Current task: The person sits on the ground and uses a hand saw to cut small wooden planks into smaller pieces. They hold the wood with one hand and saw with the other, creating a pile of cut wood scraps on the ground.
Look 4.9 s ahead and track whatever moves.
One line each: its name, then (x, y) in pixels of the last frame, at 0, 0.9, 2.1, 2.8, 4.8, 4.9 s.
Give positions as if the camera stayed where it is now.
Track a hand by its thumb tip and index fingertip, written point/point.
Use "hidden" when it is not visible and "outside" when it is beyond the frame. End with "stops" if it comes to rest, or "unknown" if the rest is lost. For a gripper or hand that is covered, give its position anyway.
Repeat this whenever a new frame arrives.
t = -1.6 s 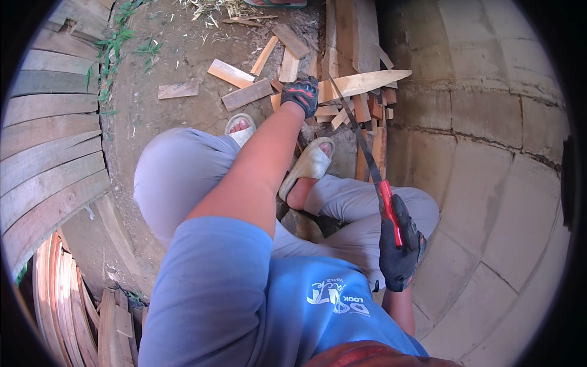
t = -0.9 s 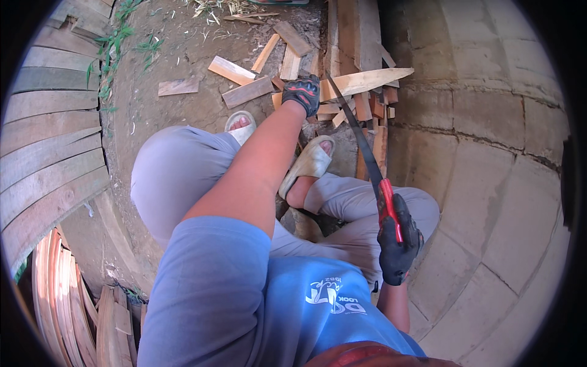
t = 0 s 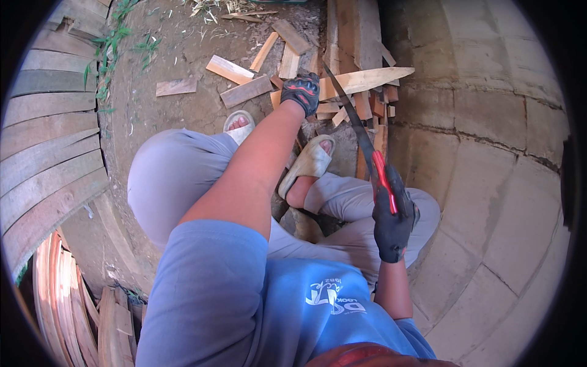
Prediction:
hand saw with red handle: (361, 136) (339, 65) (359, 115) (351, 94) (367, 146) (363, 134)
right hand: (380, 191)/(386, 171) (358, 102)/(363, 88) (380, 168)/(385, 150) (373, 137)/(378, 118) (383, 201)/(389, 180) (381, 183)/(387, 162)

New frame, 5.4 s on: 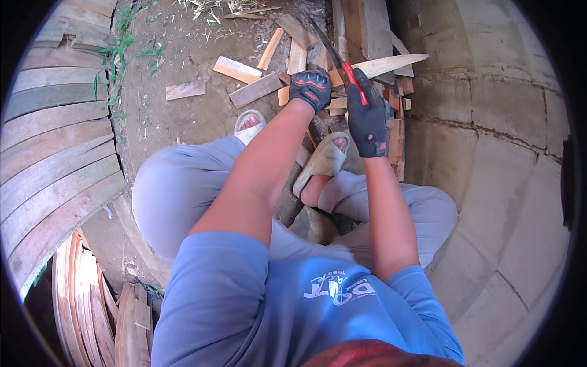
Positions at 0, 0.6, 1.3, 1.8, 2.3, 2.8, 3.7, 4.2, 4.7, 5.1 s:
hand saw with red handle: (338, 59) (355, 83) (360, 98) (345, 67) (371, 122) (371, 115) (358, 79) (369, 102) (371, 99) (343, 60)
pointed wooden plank: (374, 68) (372, 63) (373, 63) (374, 63) (371, 64) (374, 63) (376, 68) (383, 77) (379, 65) (384, 67)
left hand: (322, 88)/(319, 83) (322, 83)/(317, 76) (327, 91)/(323, 82) (326, 92)/(323, 84) (326, 89)/(321, 81) (335, 97)/(329, 86) (340, 105)/(328, 85) (331, 96)/(327, 81) (338, 96)/(327, 82) (337, 98)/(328, 82)
right hand: (352, 88)/(356, 72) (376, 134)/(380, 116) (380, 137)/(382, 116) (371, 99)/(374, 80) (390, 176)/(394, 155) (400, 161)/(404, 136) (390, 115)/(390, 101) (390, 148)/(394, 128) (396, 146)/(398, 123) (355, 81)/(355, 65)

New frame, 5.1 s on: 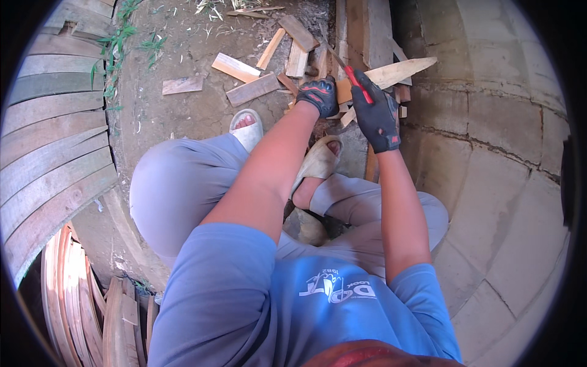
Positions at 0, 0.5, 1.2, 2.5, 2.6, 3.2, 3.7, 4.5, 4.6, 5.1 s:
hand saw with red handle: (345, 67) (386, 157) (349, 77) (365, 106) (362, 103) (349, 72) (370, 106) (347, 70) (344, 66) (374, 120)
right hand: (355, 89)/(356, 73) (405, 216)/(411, 197) (365, 98)/(364, 84) (391, 144)/(392, 121) (384, 139)/(384, 119) (371, 93)/(371, 80) (387, 150)/(390, 130) (358, 92)/(359, 78) (356, 89)/(358, 73) (396, 171)/(399, 150)

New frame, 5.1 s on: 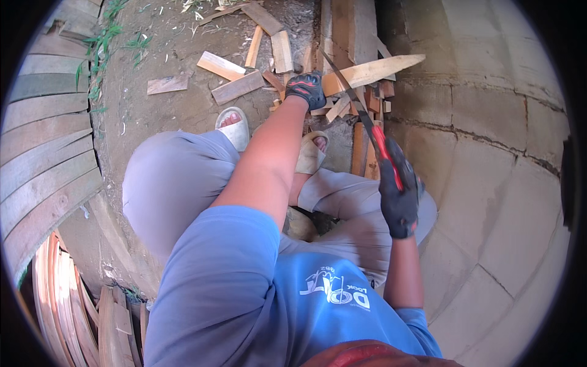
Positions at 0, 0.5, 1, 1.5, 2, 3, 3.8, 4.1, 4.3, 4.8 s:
hand saw with red handle: (363, 114) (354, 99) (335, 65) (377, 148) (370, 107) (355, 96) (382, 155) (476, 213) (454, 203) (434, 165)
pointed wooden plank: (369, 72) (369, 69) (370, 73) (370, 70) (369, 72) (368, 71) (382, 118) (345, 122) (328, 102) (382, 95)
left hand: (323, 97)/(315, 81) (327, 98)/(318, 84) (324, 98)/(317, 85) (326, 99)/(318, 83) (325, 97)/(320, 89) (319, 95)/(314, 84) (310, 159)/(310, 152) (312, 169)/(325, 172) (307, 144)/(313, 138) (359, 135)/(349, 119)
right hand: (387, 163)/(389, 143) (374, 139)/(375, 120) (352, 96)/(352, 82) (398, 202)/(403, 180) (394, 136)/(394, 118) (367, 131)/(371, 112) (423, 253)/(435, 232) (453, 289)/(470, 273) (437, 269)/(453, 258) (433, 215)/(442, 200)

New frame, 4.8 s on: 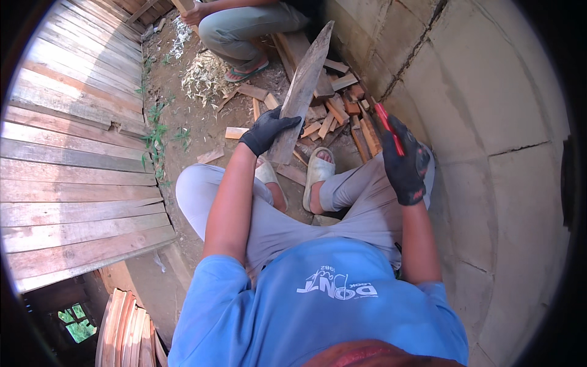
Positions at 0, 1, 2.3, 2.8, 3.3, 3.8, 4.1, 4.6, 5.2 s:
hand saw with red handle: (379, 110) (333, 123) (333, 123) (333, 123) (333, 123) (333, 123) (336, 122) (344, 126) (333, 124)
pointed wooden plank: (301, 94) (349, 158) (339, 106) (330, 97) (338, 104) (308, 128) (281, 103) (287, 89) (307, 85)
short wooden offcut: hidden hidden (292, 120) (246, 110) (292, 96) (267, 116) (252, 129) (228, 152) hidden
left hand: (298, 121)/(298, 119) (317, 159)/(323, 141) (300, 126)/(290, 122) (263, 96)/(253, 107) (303, 101)/(281, 102) (307, 96)/(312, 102) (288, 78)/(288, 83) (300, 82)/(287, 80) (315, 91)/(302, 82)
right hand: (386, 139)/(388, 124) (378, 169)/(377, 156) (339, 104)/(337, 97) (323, 100)/(313, 100) (334, 94)/(319, 99) (312, 118)/(303, 129) (334, 164)/(339, 155) (339, 168)/(344, 154) (330, 143)/(339, 143)

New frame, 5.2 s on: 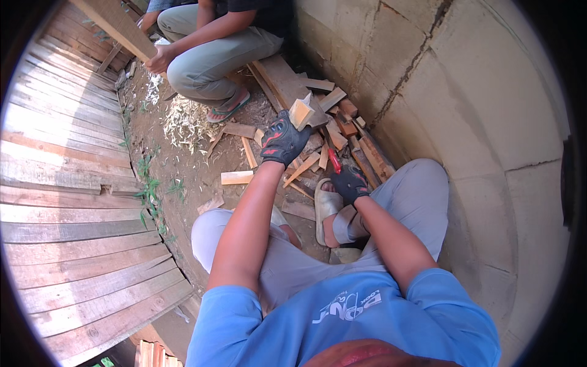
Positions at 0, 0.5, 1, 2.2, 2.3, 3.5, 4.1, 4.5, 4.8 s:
hand saw with red handle: (331, 154) (339, 150) (377, 152) (331, 105) (333, 105) (328, 105) (335, 116) (327, 105) (330, 102)
left hand: (308, 127)/(291, 118) (310, 132)/(295, 122) (309, 126)/(295, 119) (319, 130)/(305, 105) (319, 130)/(305, 105) (286, 130)/(282, 125) (284, 129)/(280, 125) (285, 129)/(280, 126) (290, 128)/(284, 126)
right hand: (333, 176)/(341, 172) (348, 177)/(357, 176) (412, 163)/(411, 169) (347, 121)/(350, 116) (347, 121)/(350, 115) (343, 118)/(344, 113) (352, 132)/(350, 126) (344, 122)/(341, 118) (348, 113)/(347, 109)

